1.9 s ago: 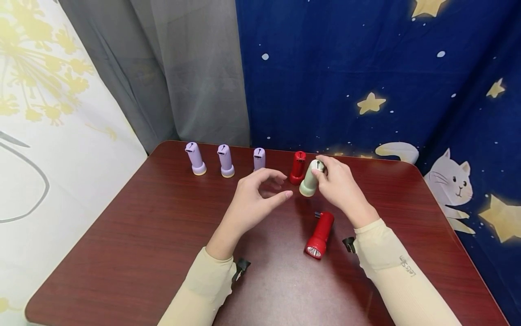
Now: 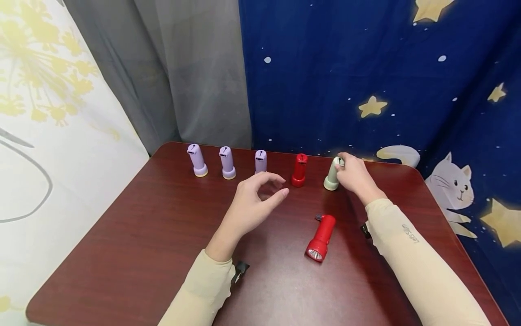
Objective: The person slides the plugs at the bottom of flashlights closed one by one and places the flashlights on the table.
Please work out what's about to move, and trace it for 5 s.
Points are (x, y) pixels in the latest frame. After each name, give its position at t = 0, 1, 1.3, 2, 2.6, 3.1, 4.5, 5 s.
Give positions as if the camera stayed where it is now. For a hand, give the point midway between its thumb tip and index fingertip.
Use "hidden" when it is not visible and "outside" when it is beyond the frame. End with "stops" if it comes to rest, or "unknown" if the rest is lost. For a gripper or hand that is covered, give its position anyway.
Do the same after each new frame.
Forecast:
red flashlight: (322, 237) (322, 237) (322, 237) (322, 237) (322, 239) (321, 241) (317, 198) (316, 185)
left hand: (281, 188) (281, 188) (282, 187) (280, 188) (279, 189) (278, 190) (307, 183) (310, 173)
right hand: (333, 159) (332, 159) (332, 160) (326, 209) (319, 225) (316, 225) (312, 168) (311, 170)

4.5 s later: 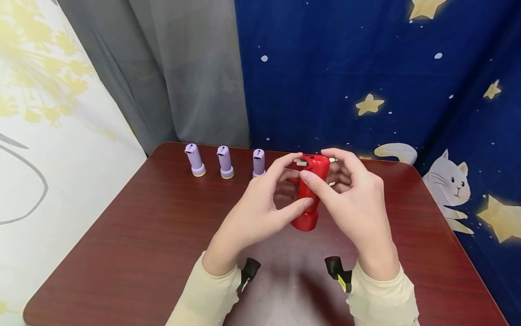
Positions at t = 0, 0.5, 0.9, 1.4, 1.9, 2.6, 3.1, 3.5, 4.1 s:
red flashlight: (310, 191) (309, 178) (299, 172) (284, 169) (293, 161) (293, 169) stops
left hand: (303, 179) (306, 170) (293, 168) (287, 162) (290, 161) (291, 171) stops
right hand: (308, 164) (307, 167) (297, 170) (287, 171) (295, 164) (301, 166) stops

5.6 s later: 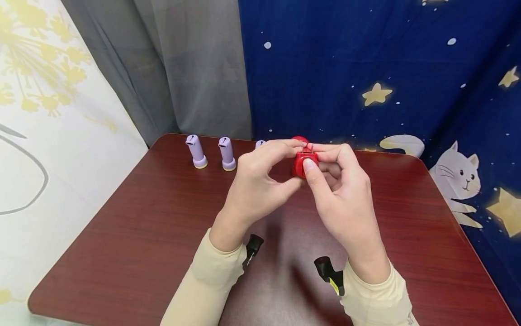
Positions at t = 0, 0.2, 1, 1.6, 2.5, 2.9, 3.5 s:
red flashlight: (303, 158) (302, 158) (302, 156) (301, 156) (292, 170) (293, 183) (285, 184)
left hand: (300, 163) (299, 163) (298, 161) (297, 161) (288, 170) (288, 178) (281, 182)
right hand: (307, 163) (306, 163) (304, 163) (303, 163) (285, 167) (292, 166) (279, 175)

